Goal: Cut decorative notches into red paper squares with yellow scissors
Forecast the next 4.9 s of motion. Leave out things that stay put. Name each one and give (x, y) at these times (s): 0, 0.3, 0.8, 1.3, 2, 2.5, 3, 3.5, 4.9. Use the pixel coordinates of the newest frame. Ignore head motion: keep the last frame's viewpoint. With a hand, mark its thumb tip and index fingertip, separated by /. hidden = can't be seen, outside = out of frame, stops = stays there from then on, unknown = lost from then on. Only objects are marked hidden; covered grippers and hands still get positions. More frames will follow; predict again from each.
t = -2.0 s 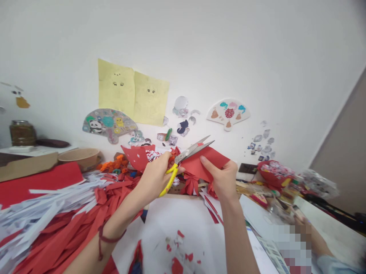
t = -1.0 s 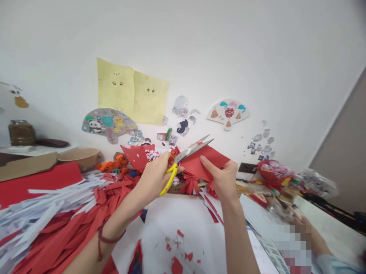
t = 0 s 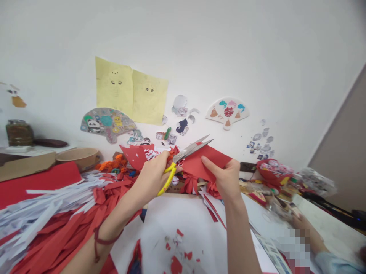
red paper square: (204, 163) (204, 163) (207, 163) (211, 165) (215, 165) (217, 167) (218, 166) (199, 166) (190, 148)
right hand: (204, 158)/(204, 154) (204, 158)/(204, 154) (206, 159)/(206, 155) (210, 162)/(210, 156) (212, 162)/(211, 159) (214, 164)/(214, 160) (215, 164)/(216, 161) (207, 164)/(204, 161) (202, 157)/(197, 160)

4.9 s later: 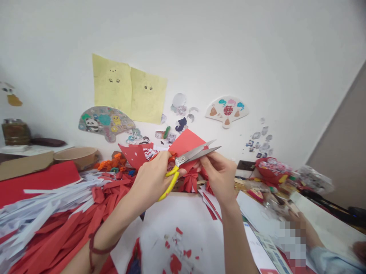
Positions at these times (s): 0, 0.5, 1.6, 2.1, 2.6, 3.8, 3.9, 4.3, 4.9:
yellow-handled scissors: (179, 161) (180, 162) (181, 163) (181, 163) (181, 163) (181, 164) (181, 164) (182, 165) (177, 175)
red paper square: (189, 147) (188, 146) (189, 146) (190, 146) (190, 147) (192, 158) (192, 158) (192, 161) (219, 164)
left hand: (179, 167)/(170, 167) (181, 168)/(172, 169) (180, 169)/(172, 170) (180, 169)/(173, 170) (178, 170)/(173, 170) (172, 174)/(170, 171) (172, 174)/(170, 172) (176, 173)/(172, 171) (175, 181)/(167, 178)
right hand: (201, 155)/(197, 159) (201, 156)/(195, 159) (202, 156)/(196, 162) (202, 156)/(197, 162) (203, 157)/(199, 163) (208, 158)/(203, 161) (208, 158)/(203, 161) (207, 158)/(203, 161) (230, 161)/(227, 163)

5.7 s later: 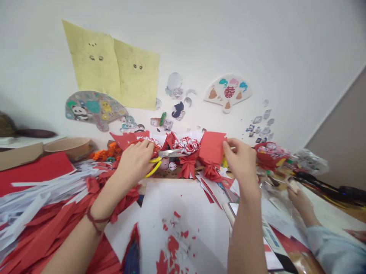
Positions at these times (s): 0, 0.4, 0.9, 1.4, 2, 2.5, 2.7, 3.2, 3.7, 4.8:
yellow-handled scissors: (162, 155) (156, 139) (158, 140) (157, 139) (163, 142) (171, 151) stops
red paper square: (212, 148) (185, 168) (183, 153) (189, 143) (218, 125) (212, 125) (212, 125) (211, 126) (207, 130) (203, 135)
left hand: (157, 158)/(152, 153) (173, 156)/(164, 151) (175, 153)/(162, 152) (176, 153)/(162, 151) (170, 159)/(161, 145) (174, 160)/(168, 155) (174, 160)/(168, 155) (176, 155)/(166, 156) (176, 155)/(166, 158) (175, 155)/(165, 159)
right hand: (224, 142)/(221, 146) (192, 153)/(193, 161) (189, 142)/(191, 135) (200, 137)/(202, 129) (201, 135)/(200, 138) (196, 138)/(196, 131) (195, 138)/(195, 130) (194, 137)/(195, 127) (192, 137)/(190, 133) (191, 139)/(194, 128)

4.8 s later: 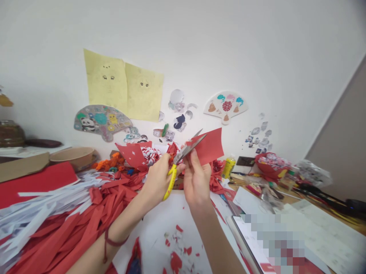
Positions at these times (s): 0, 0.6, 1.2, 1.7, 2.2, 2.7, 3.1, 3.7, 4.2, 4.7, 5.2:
yellow-handled scissors: (177, 160) (169, 158) (170, 162) (171, 160) (175, 160) (176, 160) (171, 158) (171, 161) (174, 161) stops
red paper square: (206, 147) (217, 137) (225, 141) (223, 136) (222, 137) (222, 140) (224, 136) (229, 134) (218, 135) (220, 137) (224, 140)
left hand: (179, 165)/(170, 169) (169, 164)/(159, 162) (171, 171)/(155, 167) (173, 168)/(162, 167) (178, 167)/(165, 169) (180, 165)/(167, 170) (171, 165)/(161, 162) (174, 170)/(165, 167) (179, 168)/(169, 165) stops
right hand: (195, 150)/(197, 140) (200, 150)/(197, 145) (204, 156)/(204, 159) (202, 150)/(199, 157) (201, 148)/(198, 153) (201, 148)/(198, 152) (204, 147)/(202, 150) (207, 148)/(206, 148) (200, 148)/(198, 144) (199, 148)/(202, 141) (201, 148)/(205, 139)

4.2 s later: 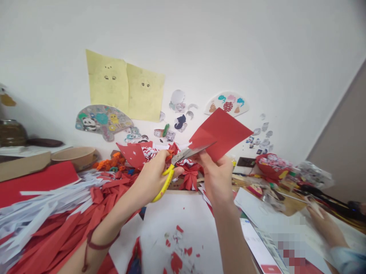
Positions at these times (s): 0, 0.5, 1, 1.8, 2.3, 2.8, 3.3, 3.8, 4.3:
red paper square: (220, 135) (222, 138) (225, 140) (225, 136) (226, 136) (224, 139) (211, 145) (214, 149) (213, 149)
left hand: (180, 168)/(171, 165) (180, 168)/(172, 165) (181, 167)/(172, 166) (177, 165)/(167, 162) (173, 167)/(165, 162) (176, 164)/(165, 163) stops
right hand: (202, 148)/(199, 144) (201, 148)/(203, 141) (203, 148)/(206, 140) (203, 149)/(205, 145) (204, 151)/(205, 147) (201, 150)/(203, 143) (198, 150)/(206, 139) (198, 150)/(214, 140) (198, 150)/(215, 139)

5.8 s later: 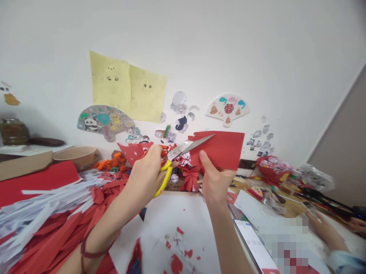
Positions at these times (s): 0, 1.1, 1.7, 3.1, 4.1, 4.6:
yellow-handled scissors: (171, 156) (172, 156) (172, 159) (155, 148) stops
red paper square: (217, 150) (216, 147) (218, 146) (188, 160) (181, 163) (180, 169)
right hand: (203, 152)/(209, 147) (204, 151)/(211, 145) (209, 149)/(213, 146) (190, 158)/(189, 153) (181, 161)/(183, 151) (181, 158)/(183, 158)

